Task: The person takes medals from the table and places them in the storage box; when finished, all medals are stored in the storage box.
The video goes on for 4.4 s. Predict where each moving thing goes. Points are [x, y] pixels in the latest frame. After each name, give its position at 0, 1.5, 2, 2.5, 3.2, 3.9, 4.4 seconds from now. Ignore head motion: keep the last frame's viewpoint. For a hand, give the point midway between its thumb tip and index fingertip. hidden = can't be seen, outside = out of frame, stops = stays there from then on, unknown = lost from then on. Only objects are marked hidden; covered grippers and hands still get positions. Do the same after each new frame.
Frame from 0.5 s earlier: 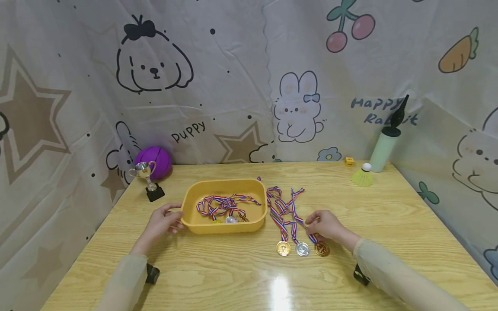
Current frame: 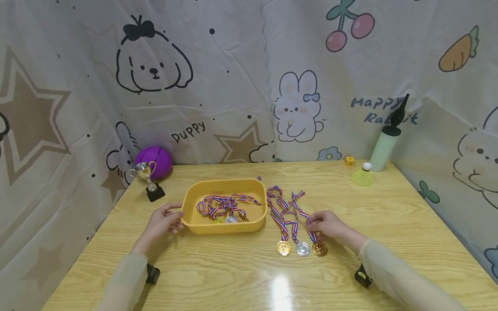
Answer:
bronze medal with striped ribbon: [319, 249] [323, 239] [320, 229] [309, 212] [273, 199] [246, 213] [245, 214]
right hand: [305, 225] [310, 214] [309, 203] [298, 186] [263, 175] [241, 189] [239, 191]

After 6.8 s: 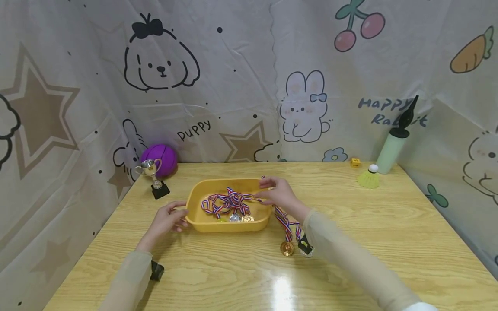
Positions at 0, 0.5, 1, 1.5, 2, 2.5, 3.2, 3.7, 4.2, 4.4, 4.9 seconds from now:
silver medal with striped ribbon: [306, 250] [306, 250] [306, 250] [306, 250] [310, 248] [310, 248] [311, 245] [315, 244] [314, 237] [313, 230] [311, 215]
right hand: [257, 188] [291, 202] [301, 226] [297, 230] [298, 231] [298, 233] [301, 228] [303, 225] [305, 218] [305, 210] [303, 196]

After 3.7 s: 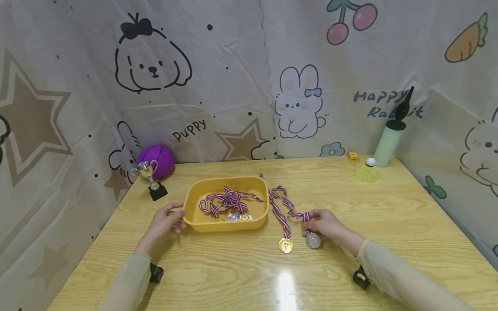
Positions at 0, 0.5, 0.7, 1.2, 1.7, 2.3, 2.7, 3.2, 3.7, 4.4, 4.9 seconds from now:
silver medal with striped ribbon: [313, 240] [311, 233] [310, 227] [307, 212] [294, 200] [268, 180] [250, 179] [247, 194] [248, 205] [248, 213] [248, 215]
right hand: [301, 222] [302, 214] [303, 207] [300, 193] [286, 181] [261, 160] [246, 160] [243, 176] [245, 188] [242, 196] [243, 198]

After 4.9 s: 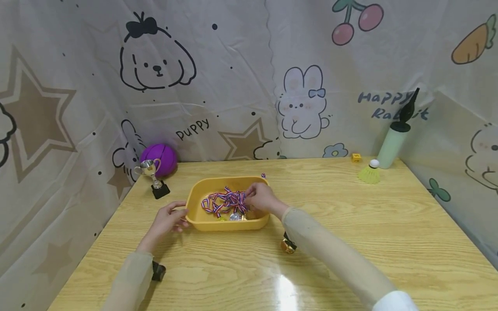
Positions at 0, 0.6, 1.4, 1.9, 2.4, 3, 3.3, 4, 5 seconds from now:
gold medal with striped ribbon: [287, 246] [287, 246] [287, 246] [287, 246] [287, 246] [288, 246] [290, 246] [295, 241] [297, 235]
right hand: [246, 198] [247, 196] [282, 197] [288, 219] [284, 225] [285, 226] [285, 225] [287, 220] [290, 212]

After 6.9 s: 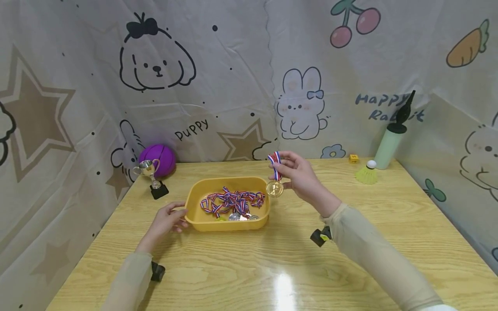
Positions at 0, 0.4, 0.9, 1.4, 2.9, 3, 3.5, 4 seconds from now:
gold medal with striped ribbon: [274, 188] [257, 184] [239, 189] [232, 198] [233, 211] stops
right hand: [272, 160] [255, 154] [236, 160] [232, 172] [235, 197] [235, 198] [235, 198] [241, 195]

